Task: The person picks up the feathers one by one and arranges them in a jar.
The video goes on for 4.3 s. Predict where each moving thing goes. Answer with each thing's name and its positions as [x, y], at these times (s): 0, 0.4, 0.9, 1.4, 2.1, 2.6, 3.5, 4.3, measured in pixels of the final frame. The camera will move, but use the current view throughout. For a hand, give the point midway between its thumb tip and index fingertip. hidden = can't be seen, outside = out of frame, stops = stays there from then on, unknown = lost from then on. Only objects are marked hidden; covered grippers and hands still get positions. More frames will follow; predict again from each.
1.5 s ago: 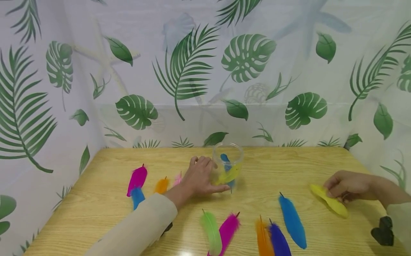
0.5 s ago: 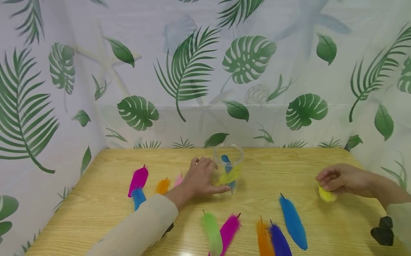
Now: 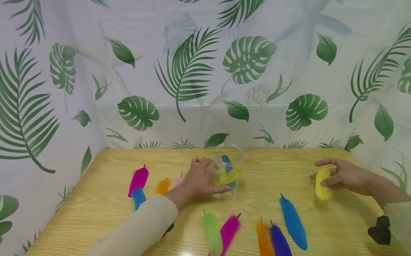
yellow feather: [323, 182] [316, 179] [298, 166] [280, 153] [257, 136] [244, 137] [230, 175] [230, 175]
right hand: [314, 170] [310, 167] [294, 158] [279, 143] [260, 128] [251, 127] [256, 131] [277, 153]

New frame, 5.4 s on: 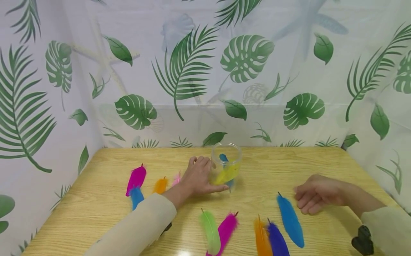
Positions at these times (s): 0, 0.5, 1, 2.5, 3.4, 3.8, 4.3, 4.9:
large light blue feather: [291, 220] [290, 220] [289, 211] [281, 183] [277, 172] [271, 162] [264, 150] [252, 134]
right hand: [294, 190] [289, 202] [291, 195] [283, 180] [276, 169] [270, 159] [263, 148] [253, 134]

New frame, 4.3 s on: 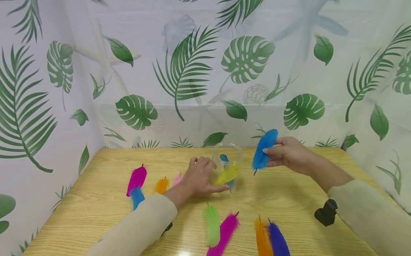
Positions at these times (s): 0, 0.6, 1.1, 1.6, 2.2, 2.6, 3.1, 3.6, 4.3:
large light blue feather: [264, 150] [252, 134] [246, 136] [239, 144] [228, 167] stops
right hand: [264, 149] [254, 134] [253, 131] [253, 128] [255, 138] [253, 148] [249, 163] [247, 174] [238, 189]

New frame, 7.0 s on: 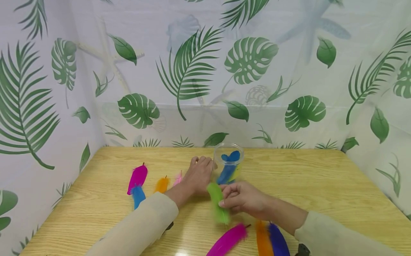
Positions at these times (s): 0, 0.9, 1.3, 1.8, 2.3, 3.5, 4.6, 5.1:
light green feather: [218, 203] [224, 194] [229, 179] [240, 145] [237, 142] [227, 170] stops
right hand: [227, 195] [228, 188] [234, 173] [244, 141] [246, 136] [254, 145] [238, 199] [237, 222]

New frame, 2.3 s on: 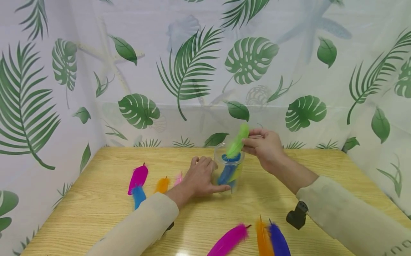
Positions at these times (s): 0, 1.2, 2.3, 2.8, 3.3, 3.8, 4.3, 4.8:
light green feather: [238, 142] [227, 170] stops
magenta feather: [229, 240] [229, 240] [229, 240] [229, 240] [221, 239] [221, 210] [227, 200] [230, 198]
right hand: [247, 136] [254, 145] [238, 199] [238, 222] [235, 221] [233, 209] [233, 203] [234, 199]

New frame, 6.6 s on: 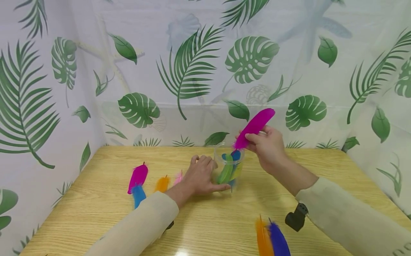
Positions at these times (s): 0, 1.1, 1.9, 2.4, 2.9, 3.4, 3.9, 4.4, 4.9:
magenta feather: [254, 128] [230, 166] stops
orange feather: [264, 238] [264, 238] [264, 238] [264, 238] [264, 238] [266, 243] [253, 236] [255, 202] [256, 184]
right hand: [250, 130] [251, 129] [255, 158] [254, 184] [259, 207] [265, 222] [263, 217] [253, 206] [252, 185]

